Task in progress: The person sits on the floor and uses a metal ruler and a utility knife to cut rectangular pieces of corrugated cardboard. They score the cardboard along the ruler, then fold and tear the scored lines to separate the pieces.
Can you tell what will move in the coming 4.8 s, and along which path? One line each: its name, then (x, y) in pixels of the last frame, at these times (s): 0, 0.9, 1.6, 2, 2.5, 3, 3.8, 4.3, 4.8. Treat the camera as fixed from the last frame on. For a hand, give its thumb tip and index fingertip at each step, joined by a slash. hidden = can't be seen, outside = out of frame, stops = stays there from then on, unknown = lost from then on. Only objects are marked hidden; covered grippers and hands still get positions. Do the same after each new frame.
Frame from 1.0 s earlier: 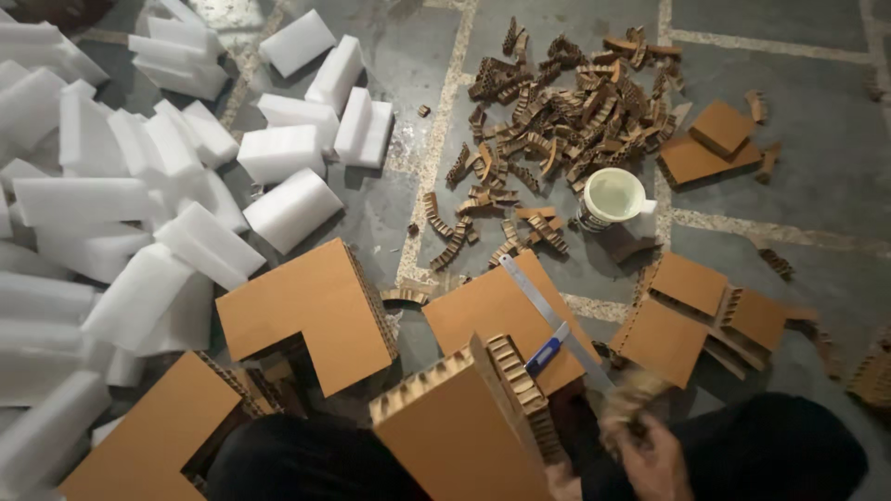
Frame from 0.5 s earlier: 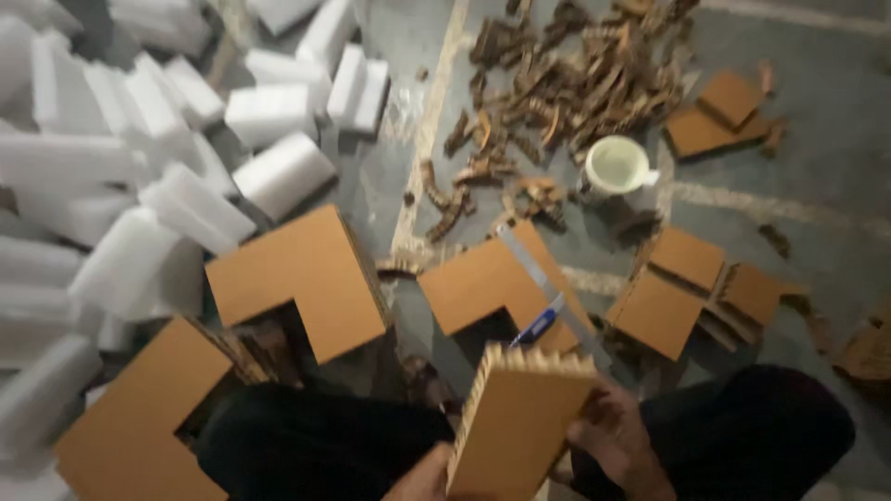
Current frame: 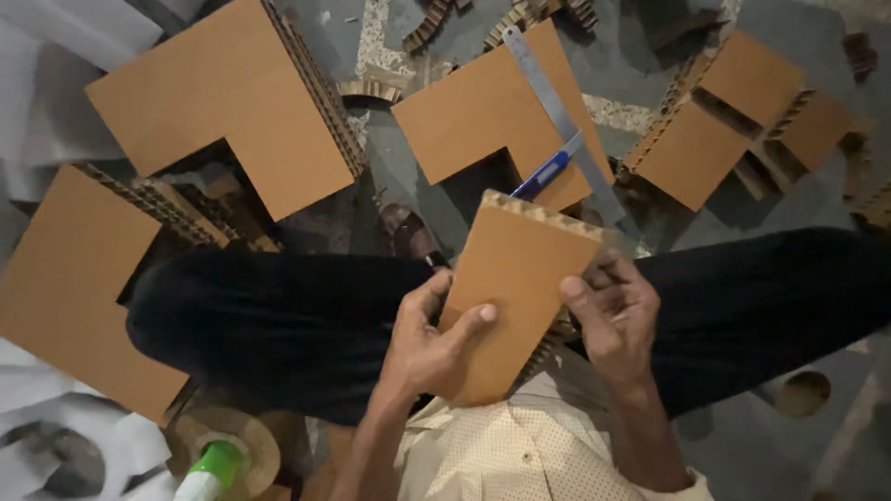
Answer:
folded honeycomb cardboard piece: (512, 299) (527, 279) (498, 275) (512, 286) (500, 270) (498, 269) (511, 306) (868, 41) hidden
torn honeycomb cardboard strip: hidden hidden hidden hidden (527, 292) (675, 231) hidden hidden hidden
left hand: (490, 312)/(482, 296) (507, 328)/(495, 306) (534, 356)/(524, 335) (531, 363)/(530, 324) (528, 350)/(530, 312) (525, 356)/(521, 327) (449, 387)/(451, 291) (677, 250)/(788, 128) (453, 240)/(427, 170)
right hand: (569, 288)/(570, 265) (575, 264)/(607, 218) (526, 329)/(525, 287) (541, 298)/(533, 282) (555, 313)/(557, 276) (633, 240)/(633, 240) (552, 307)/(535, 232) (731, 205)/(751, 194) (679, 202)/(739, 209)

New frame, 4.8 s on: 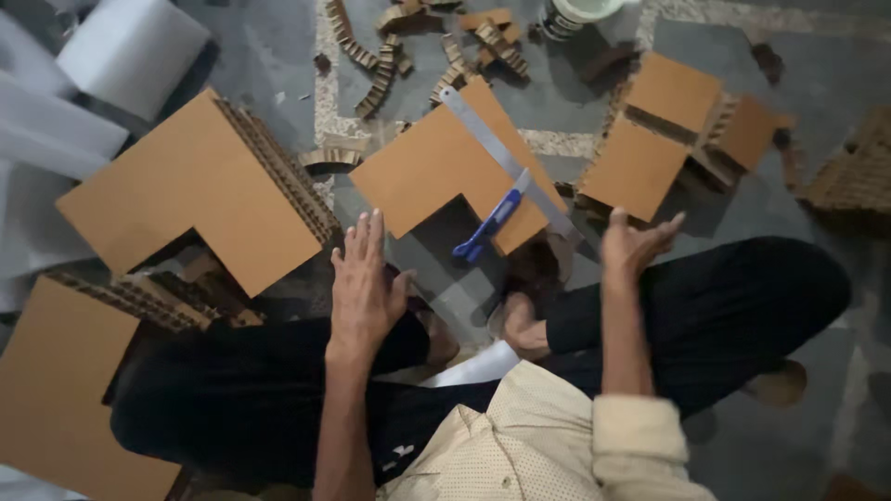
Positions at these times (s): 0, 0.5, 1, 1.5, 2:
blue utility knife: (496, 220) (494, 214) (498, 208) (521, 200) (538, 208)
metal ruler: (507, 163) (507, 163) (507, 163) (492, 150) (494, 151)
L-shaped cardboard piece: (445, 160) (445, 160) (445, 160) (445, 160) (427, 158)
left hand: (408, 275)/(373, 212) (411, 274)/(379, 212) (409, 289)/(390, 231) (401, 249)/(343, 210) (403, 211)/(348, 184)
right hand: (622, 209)/(677, 210) (483, 229)/(524, 194) (479, 234)/(515, 192) (524, 216)/(536, 193) (525, 225)/(548, 192)

